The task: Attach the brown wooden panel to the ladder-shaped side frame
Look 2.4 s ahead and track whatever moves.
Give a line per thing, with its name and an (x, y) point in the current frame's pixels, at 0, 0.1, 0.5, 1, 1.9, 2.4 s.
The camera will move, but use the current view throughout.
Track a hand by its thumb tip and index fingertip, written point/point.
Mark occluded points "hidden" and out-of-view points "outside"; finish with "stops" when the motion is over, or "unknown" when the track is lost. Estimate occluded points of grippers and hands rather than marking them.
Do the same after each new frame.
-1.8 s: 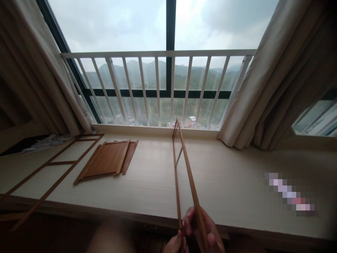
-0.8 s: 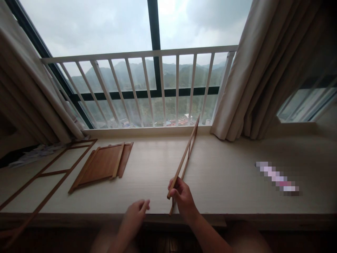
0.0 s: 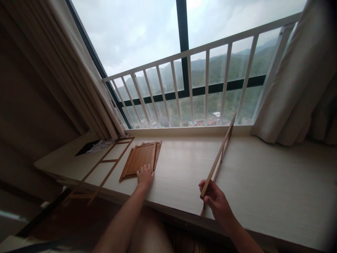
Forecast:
ladder-shaped wooden side frame: (220, 155) (220, 155) (221, 154) (222, 153) (243, 164) (239, 163)
brown wooden panel: (141, 160) (140, 160) (138, 159) (133, 149) (185, 183) (190, 184)
left hand: (154, 172)/(149, 166) (154, 174)/(149, 168) (148, 169)/(143, 164) (127, 149)/(121, 151) (147, 179)/(150, 174) (156, 166)/(157, 166)
right hand: (204, 198)/(201, 185) (204, 198)/(201, 185) (204, 198)/(200, 186) (205, 195)/(200, 184) (227, 191)/(227, 176) (220, 197)/(213, 179)

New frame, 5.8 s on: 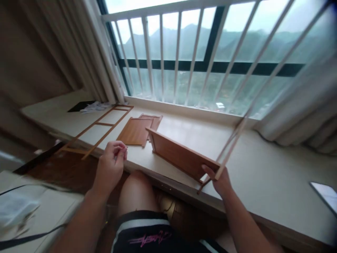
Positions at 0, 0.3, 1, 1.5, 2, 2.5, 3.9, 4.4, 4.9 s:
ladder-shaped wooden side frame: (229, 148) (233, 145) (243, 139) (240, 137) (240, 136) (242, 137) (244, 136) stops
brown wooden panel: (182, 156) (180, 152) (176, 143) (175, 144) (177, 144) (176, 145) (179, 144) stops
small metal screw: (126, 148) (210, 145) hidden hidden hidden hidden (233, 153) (231, 153) hidden
left hand: (125, 151)/(124, 149) (206, 147)/(206, 144) (229, 152)/(232, 153) (232, 154)/(237, 157) (230, 155)/(236, 158) (232, 156)/(237, 159) (236, 156)/(235, 157) (235, 155)/(237, 151) (236, 156)/(238, 152)

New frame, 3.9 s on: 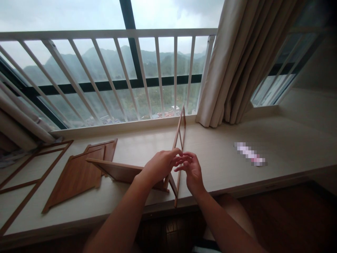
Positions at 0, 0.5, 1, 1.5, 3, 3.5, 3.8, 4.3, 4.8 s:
ladder-shaped wooden side frame: (180, 139) (181, 138) (180, 139) (181, 139) (180, 140) (179, 142) (179, 143) (178, 146) (176, 150)
brown wooden panel: (126, 174) (126, 174) (126, 175) (127, 175) (117, 171) (116, 173) stops
small metal screw: (177, 157) (177, 157) hidden hidden hidden hidden hidden hidden (174, 172)
left hand: (179, 159)/(181, 158) (178, 158)/(180, 153) (179, 159)/(182, 153) (180, 158)/(181, 154) (158, 177)/(165, 163) (160, 189)/(170, 167) (162, 197)/(171, 168) (164, 194)/(171, 169) (164, 194)/(173, 168)
right hand: (185, 162)/(183, 156) (179, 160)/(177, 158) (190, 160)/(187, 163) (180, 177)/(180, 177) (158, 182)/(157, 178) (159, 183)/(158, 179) (158, 184)/(159, 180) (176, 178)/(169, 171) (185, 179)/(186, 177)

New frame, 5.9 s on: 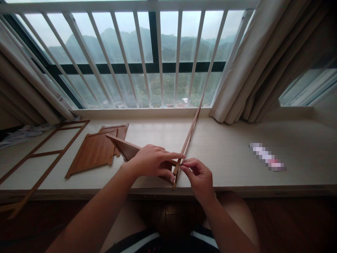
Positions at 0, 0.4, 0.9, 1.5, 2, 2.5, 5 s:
left hand: (173, 180)/(184, 157) (173, 179)/(184, 156) (174, 178)/(183, 156) (175, 177)/(184, 156) (174, 177)/(183, 156) (172, 181)/(181, 154) outside
right hand: (183, 169)/(184, 168) (181, 169)/(183, 169) (184, 169)/(183, 166) (184, 169)/(183, 169) (188, 167)/(183, 178) (176, 172)/(178, 158) unknown

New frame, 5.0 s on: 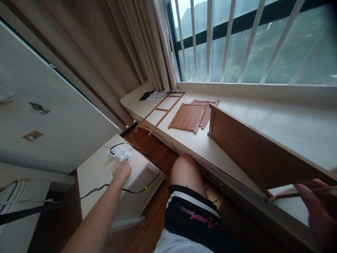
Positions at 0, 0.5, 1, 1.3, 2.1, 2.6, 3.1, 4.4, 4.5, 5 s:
brown wooden panel: hidden (258, 152) (232, 126) (267, 130) (270, 128) (271, 129) (265, 124) (259, 128) stops
metal hex key: (129, 162) (139, 144) outside outside outside outside outside outside outside outside
left hand: (132, 167)/(126, 166) (141, 148)/(138, 150) outside outside outside outside outside outside outside outside

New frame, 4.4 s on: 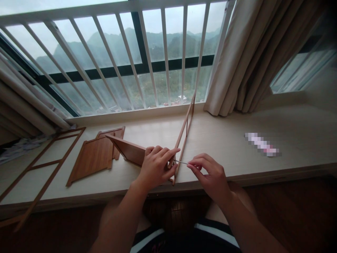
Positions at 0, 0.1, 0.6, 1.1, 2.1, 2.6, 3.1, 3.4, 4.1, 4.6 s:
ladder-shaped wooden side frame: (185, 129) (184, 129) (184, 129) (185, 129) (184, 129) (187, 130) (183, 133) (183, 131) (182, 135) (181, 133)
left hand: (176, 165)/(180, 151) (176, 165)/(180, 151) (176, 165)/(180, 150) (177, 165)/(180, 150) (176, 164)/(180, 151) (175, 163)/(180, 150) (176, 163)/(181, 158) (175, 163)/(178, 160) stops

